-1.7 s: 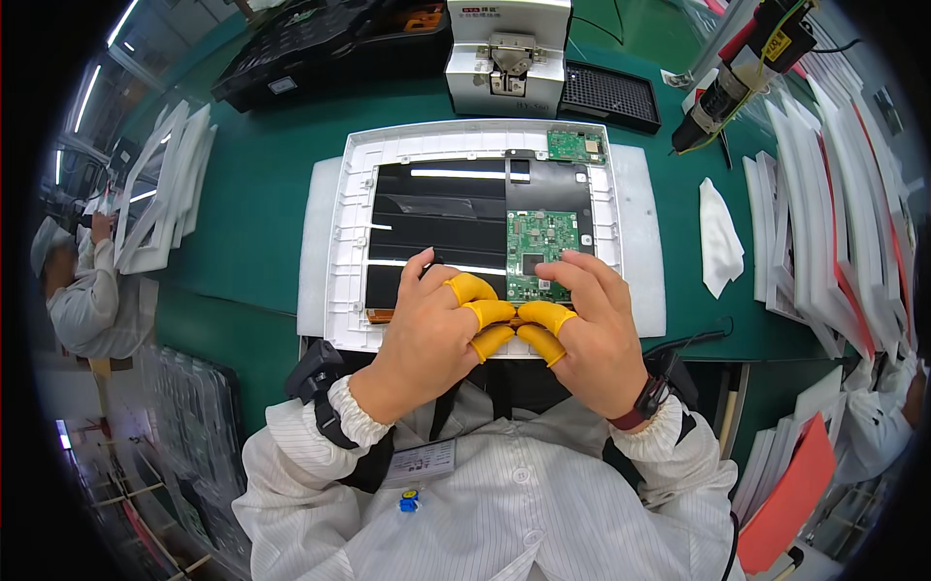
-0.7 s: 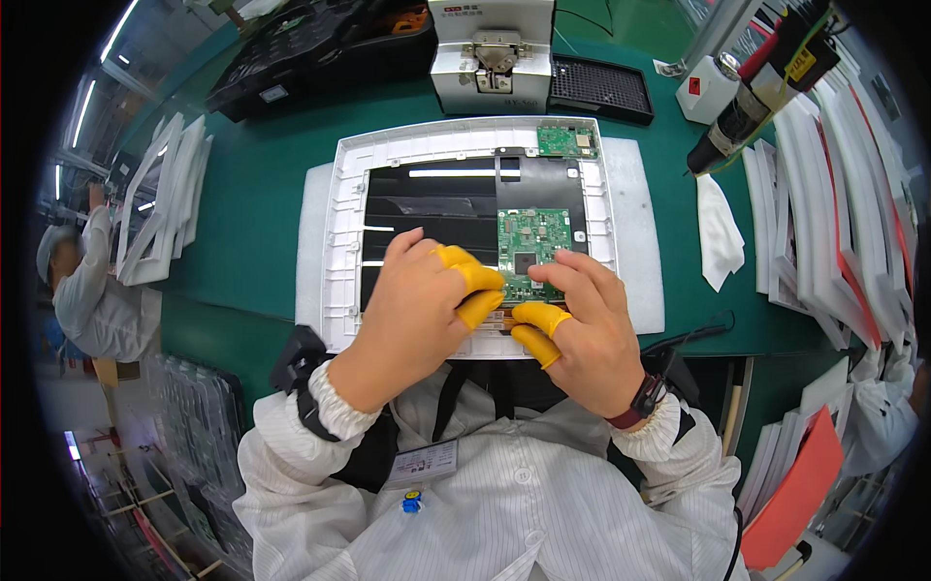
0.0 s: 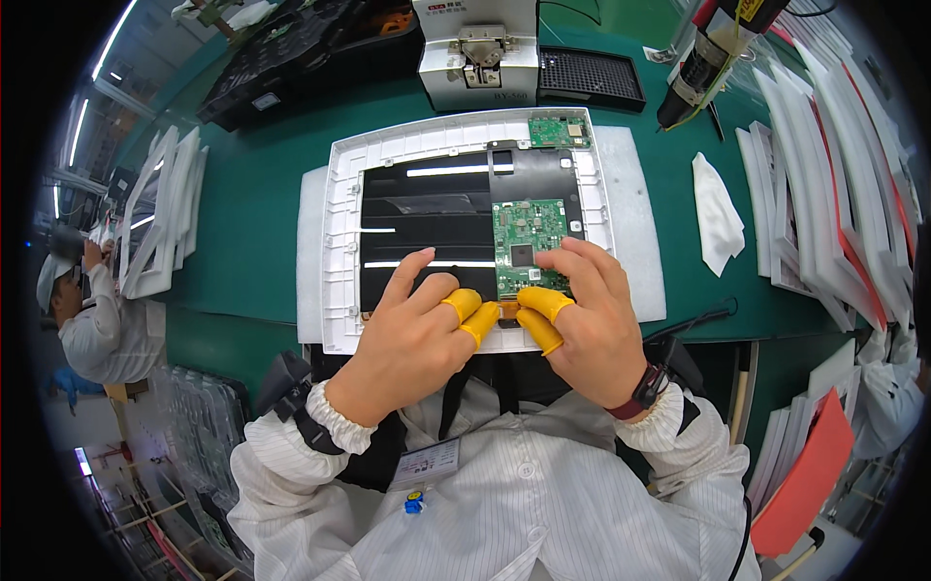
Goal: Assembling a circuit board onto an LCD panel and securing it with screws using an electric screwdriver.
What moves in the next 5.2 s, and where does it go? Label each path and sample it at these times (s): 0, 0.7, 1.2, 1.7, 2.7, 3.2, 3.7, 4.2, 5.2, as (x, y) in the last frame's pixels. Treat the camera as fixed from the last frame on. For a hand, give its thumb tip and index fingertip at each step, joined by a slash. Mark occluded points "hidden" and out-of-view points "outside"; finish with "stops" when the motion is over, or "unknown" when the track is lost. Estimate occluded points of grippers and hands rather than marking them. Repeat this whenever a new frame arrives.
left hand: (468, 334)/(469, 325) (471, 325)/(466, 326) (468, 326)/(469, 324) (473, 328)/(486, 316) (473, 328)/(469, 331) (473, 328)/(465, 335) (475, 326)/(468, 328) (474, 328)/(470, 329) (472, 332)/(481, 323)

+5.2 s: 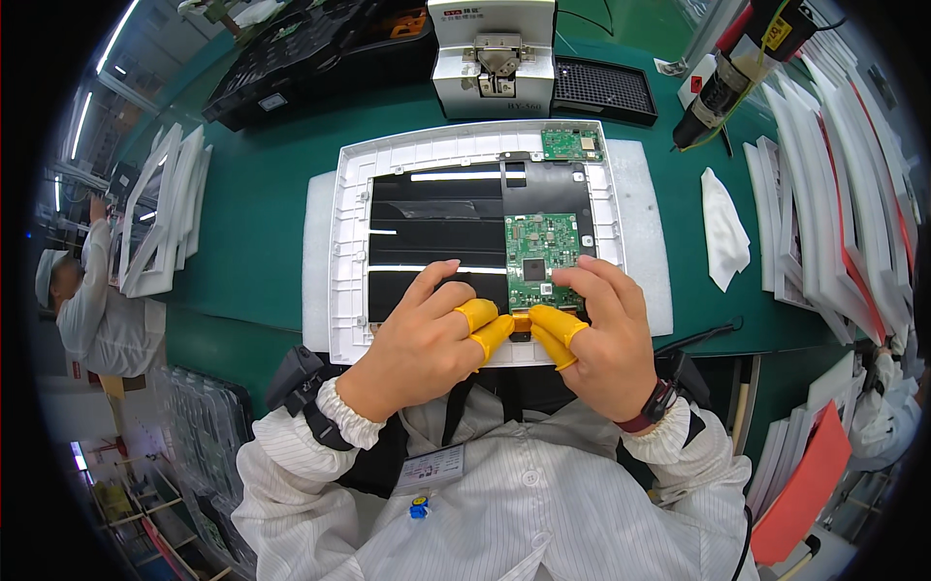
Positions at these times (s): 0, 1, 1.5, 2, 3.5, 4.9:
left hand: (481, 344)/(490, 335) (481, 343)/(490, 335) (480, 345)/(488, 338) (483, 343)/(487, 338) (480, 343)/(486, 336) outside
right hand: (550, 336)/(563, 329) (552, 340)/(569, 340) (559, 341)/(571, 334) (558, 333)/(569, 326) (558, 337)/(564, 332) (651, 300)/(659, 281)

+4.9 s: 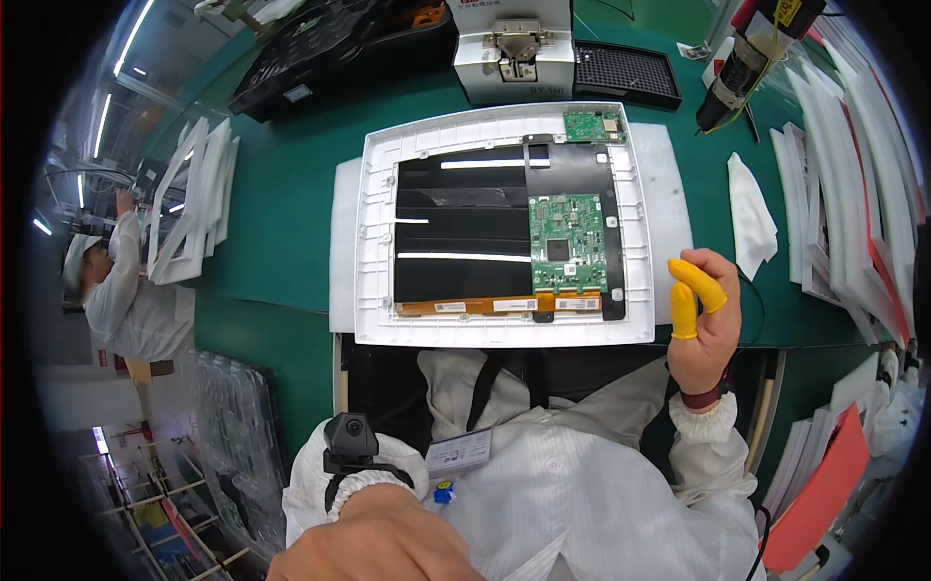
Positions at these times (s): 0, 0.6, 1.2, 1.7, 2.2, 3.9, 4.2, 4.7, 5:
bent orange flex cable: hidden hidden hidden hidden hidden (564, 260) (616, 263) (609, 255) (587, 261)
right hand: (673, 286)/(682, 267) (654, 276)/(658, 255) (661, 278)/(666, 251) (660, 291)/(665, 258) (652, 295)/(655, 273) (770, 210)/(777, 199) (742, 182)/(756, 172) (731, 162)/(734, 166) (737, 167)/(741, 159)

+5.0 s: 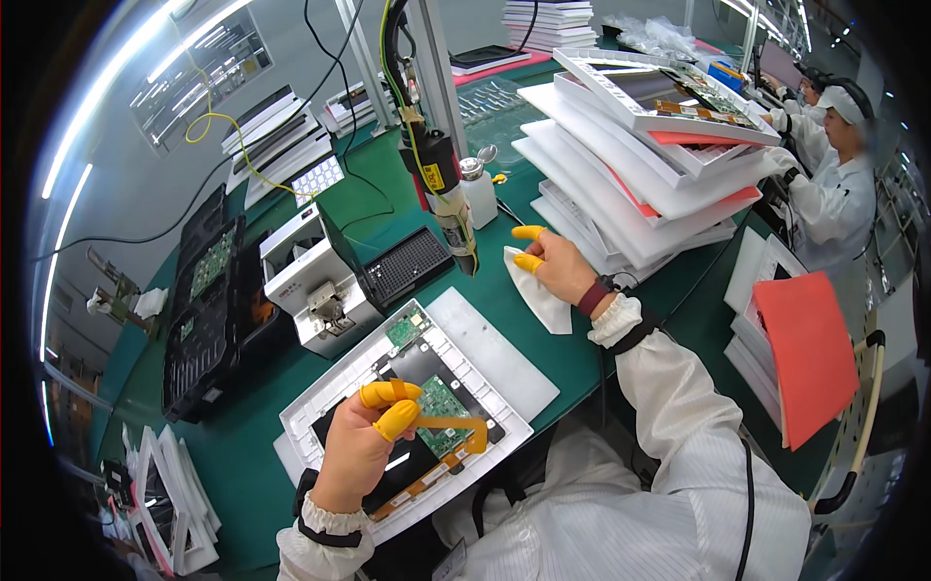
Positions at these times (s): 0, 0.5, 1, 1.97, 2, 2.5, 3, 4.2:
white wiping cloth: (540, 296) (501, 217) (487, 212) (513, 309) (516, 335) (482, 365) (483, 371) (507, 359)
bent orange flex cable: (449, 423) (454, 419) (459, 422) (491, 391) (493, 392) (492, 394) (498, 402) (431, 338)
left hand: (407, 405)/(409, 388) (409, 403)/(409, 386) (422, 402)/(423, 383) (459, 370)/(460, 351) (459, 370)/(460, 351) (463, 373)/(464, 355) (476, 385)/(476, 365) (406, 355)/(386, 334)
right hand: (527, 258)/(527, 247) (489, 168)/(498, 169) (464, 159)/(465, 157) (512, 304)/(502, 286) (507, 314)/(495, 296) (476, 338)/(461, 318) (460, 345)/(448, 327) (514, 335)/(492, 310)

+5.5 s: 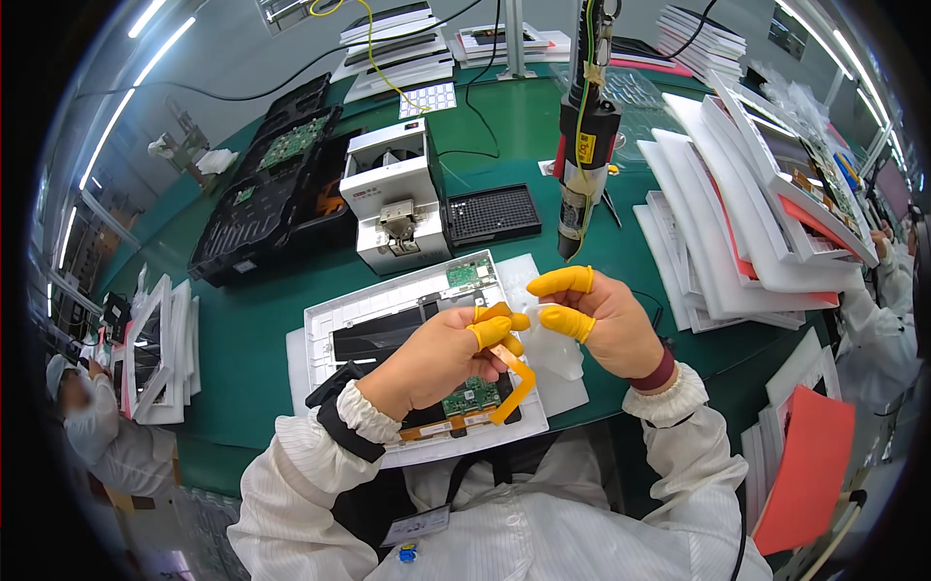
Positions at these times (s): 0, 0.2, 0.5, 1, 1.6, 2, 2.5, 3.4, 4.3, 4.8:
white wiping cloth: (551, 349) (552, 359) (541, 367) (536, 364) (535, 365) (547, 382) (612, 309) (629, 300) stops
bent orange flex cable: (514, 363) (519, 365) (513, 370) (518, 365) (521, 361) (521, 362) (513, 353) (428, 263) (422, 301) (439, 298)
left hand: (499, 321)/(511, 327) (502, 319)/(521, 326) (498, 325)/(523, 334) (501, 330)/(523, 332) (487, 322)/(519, 326) (487, 324)/(521, 329) (463, 314)/(506, 313) (372, 276)/(411, 285) (402, 327)/(411, 321) (417, 323)/(427, 315)
right hand: (544, 317)/(534, 284) (525, 325)/(516, 289) (524, 336)/(518, 308) (522, 333)/(519, 307) (520, 337)/(519, 298) (519, 344)/(518, 307) (648, 265)/(652, 245) (471, 276)/(471, 257) (460, 354)/(462, 349) (470, 313)/(475, 318)

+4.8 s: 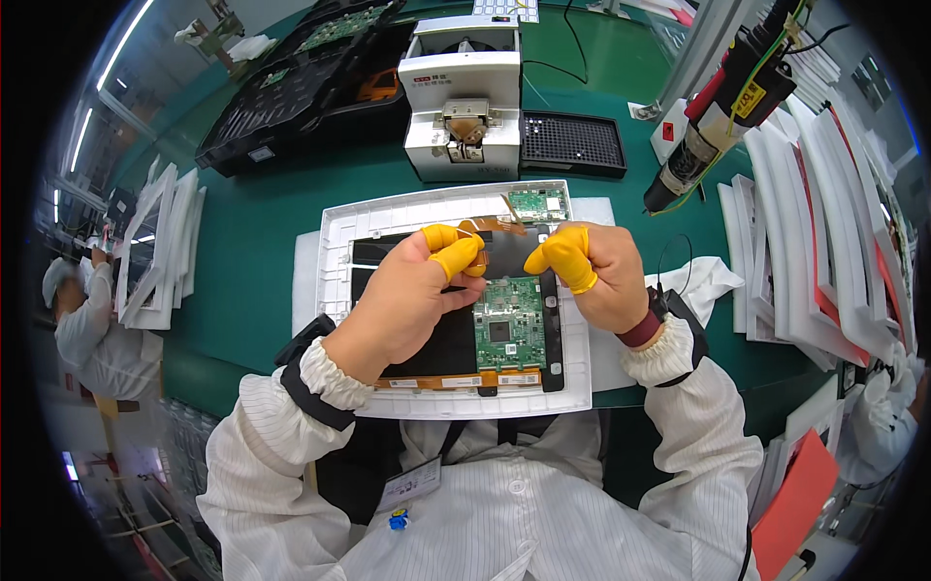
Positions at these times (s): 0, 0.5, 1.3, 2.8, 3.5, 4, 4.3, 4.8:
bent orange flex cable: (496, 224) (496, 240) (499, 274) stops
left hand: (464, 248)/(476, 241) (452, 253)/(459, 241) (462, 286)/(460, 269) stops
right hand: (544, 254)/(541, 259) (542, 245)/(536, 248) (526, 262)/(527, 253) (531, 250)/(533, 233) stops

